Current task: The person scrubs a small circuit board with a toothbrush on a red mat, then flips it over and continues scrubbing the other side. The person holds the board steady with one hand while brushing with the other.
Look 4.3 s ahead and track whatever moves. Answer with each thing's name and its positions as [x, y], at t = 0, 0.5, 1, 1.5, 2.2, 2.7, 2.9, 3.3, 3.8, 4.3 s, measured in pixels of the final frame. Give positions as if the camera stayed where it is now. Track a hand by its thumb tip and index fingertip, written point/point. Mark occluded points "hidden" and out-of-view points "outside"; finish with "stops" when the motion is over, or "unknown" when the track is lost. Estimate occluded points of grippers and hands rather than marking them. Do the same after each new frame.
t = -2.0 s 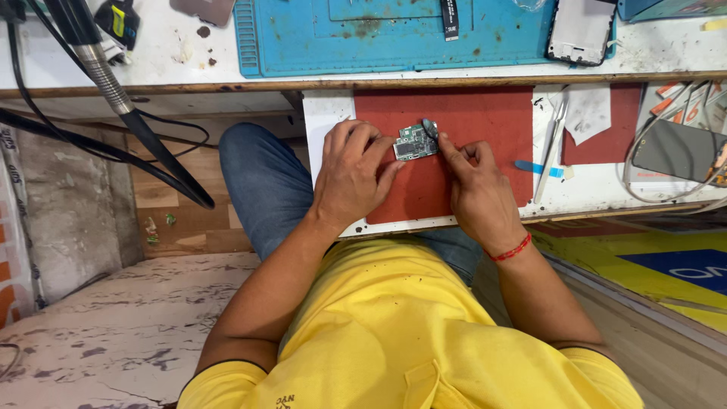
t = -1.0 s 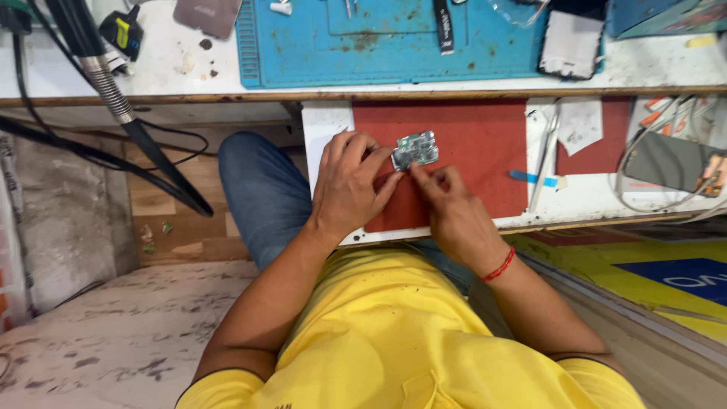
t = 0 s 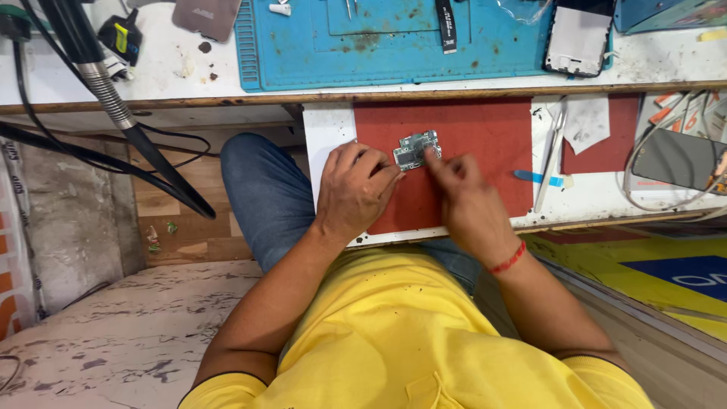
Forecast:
toothbrush: [428, 151] [431, 138] [426, 143] [410, 164] [412, 163] [425, 152] [414, 162] [406, 163] [420, 156] [422, 166]
left hand: [399, 177]/[396, 172] [404, 180]/[391, 147] [401, 173]/[388, 146] [399, 172]/[391, 144] [401, 174]/[393, 146] [401, 175]/[393, 147] [401, 175]/[393, 147] [399, 176]/[389, 145] [403, 177]/[393, 151] [403, 173]/[393, 150]
right hand: [450, 192]/[425, 152] [452, 185]/[433, 143] [452, 188]/[427, 148] [446, 200]/[418, 164] [448, 197]/[418, 161] [447, 190]/[423, 154] [447, 199]/[418, 161] [442, 200]/[411, 159] [446, 205]/[425, 163] [444, 204]/[423, 164]

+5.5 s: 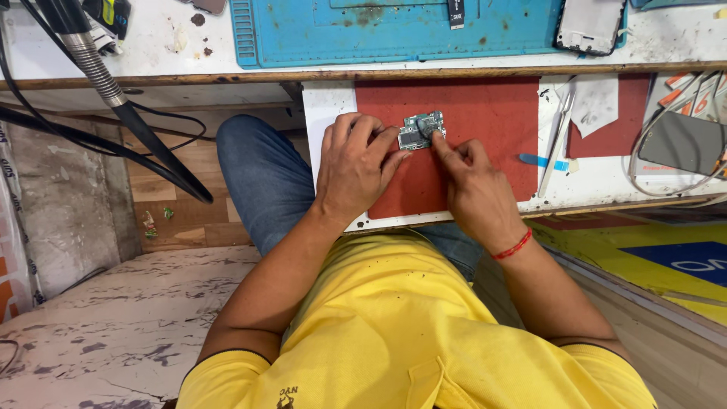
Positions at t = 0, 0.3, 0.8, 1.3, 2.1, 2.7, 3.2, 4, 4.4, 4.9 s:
toothbrush: [433, 133] [421, 141] [420, 140] [422, 141] [429, 129] [436, 128] [441, 123] [426, 152] [431, 151] [424, 151]
right hand: [453, 179]/[432, 136] [451, 183]/[424, 142] [452, 181]/[426, 140] [454, 179]/[423, 142] [454, 170]/[428, 131] [456, 167]/[437, 131] [462, 166]/[442, 130] [456, 183]/[431, 150] [461, 187]/[434, 150] [453, 182]/[428, 150]

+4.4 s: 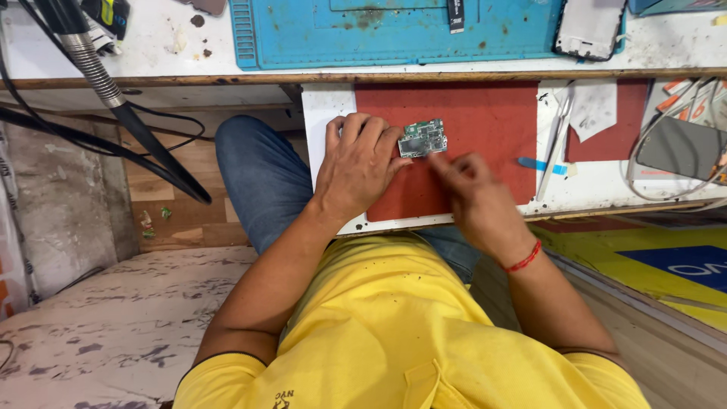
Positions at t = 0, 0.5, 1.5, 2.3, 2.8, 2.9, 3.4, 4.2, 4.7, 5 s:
toothbrush: [429, 156] [423, 155] [428, 150] [432, 148] [426, 146] [418, 158] [416, 155] [432, 148] [439, 139] [442, 139]
right hand: [460, 192]/[432, 154] [452, 187]/[427, 154] [452, 194]/[429, 154] [454, 189]/[434, 152] [452, 187]/[428, 151] [451, 194]/[422, 160] [454, 192]/[422, 154] [459, 185]/[434, 145] [460, 181]/[441, 142] [462, 181]/[444, 141]

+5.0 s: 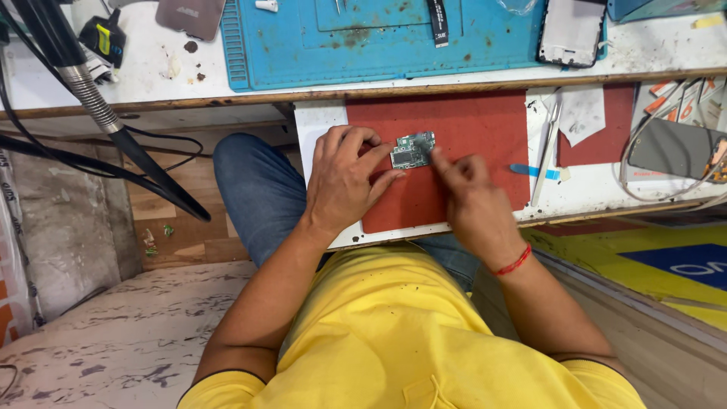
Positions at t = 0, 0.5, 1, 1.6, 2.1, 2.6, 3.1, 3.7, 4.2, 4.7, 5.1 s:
toothbrush: [433, 150] [428, 153] [419, 153] [424, 148] [429, 144] [420, 148] [404, 167] [434, 146] [426, 155] [406, 167] [407, 153]
right hand: [455, 190]/[434, 152] [452, 194]/[430, 156] [453, 192]/[426, 151] [450, 188]/[427, 152] [452, 185]/[432, 149] [450, 190]/[423, 154] [442, 199]/[410, 164] [454, 185]/[436, 149] [453, 195]/[429, 159] [438, 202]/[408, 165] [433, 198]/[411, 159]

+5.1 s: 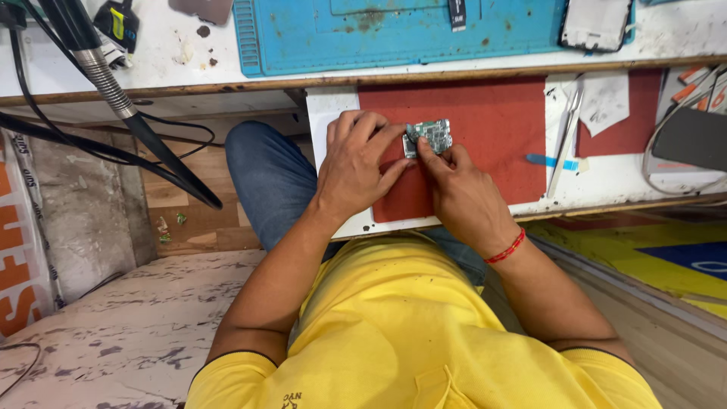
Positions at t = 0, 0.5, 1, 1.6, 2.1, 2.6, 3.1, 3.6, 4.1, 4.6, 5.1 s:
toothbrush: [419, 140] [421, 147] [434, 155] [420, 159] [418, 153] [424, 144] [443, 135] [447, 132] [437, 138] [423, 152] [420, 155]
right hand: [444, 187]/[422, 146] [446, 189]/[424, 152] [455, 190]/[434, 154] [454, 192]/[426, 157] [455, 190]/[423, 154] [456, 178]/[427, 144] [462, 177]/[442, 137] [468, 172]/[449, 138] [465, 180]/[439, 141] [460, 187]/[429, 153] [453, 188]/[426, 152]

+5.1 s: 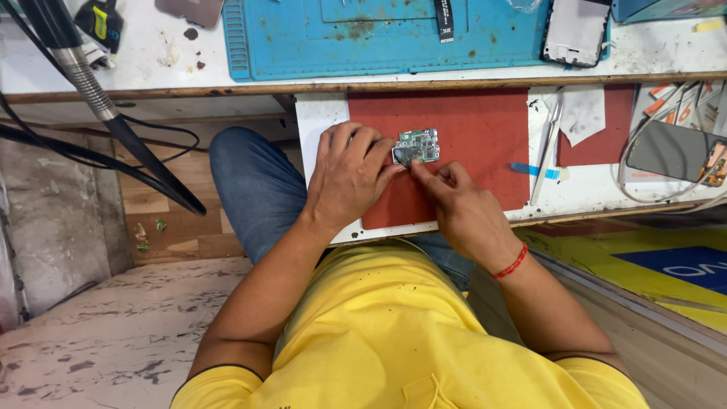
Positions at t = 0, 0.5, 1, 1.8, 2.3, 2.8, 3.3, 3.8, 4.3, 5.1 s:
toothbrush: [410, 162] [410, 163] [415, 154] [420, 171] [424, 151] [428, 138] [430, 149] [427, 149] [426, 149] [434, 134]
right hand: [442, 195]/[416, 159] [444, 198]/[414, 160] [444, 191]/[416, 154] [433, 198]/[416, 159] [451, 191]/[424, 151] [454, 184]/[432, 141] [453, 188]/[430, 151] [454, 185]/[430, 147] [454, 188]/[428, 147] [461, 177]/[440, 141]

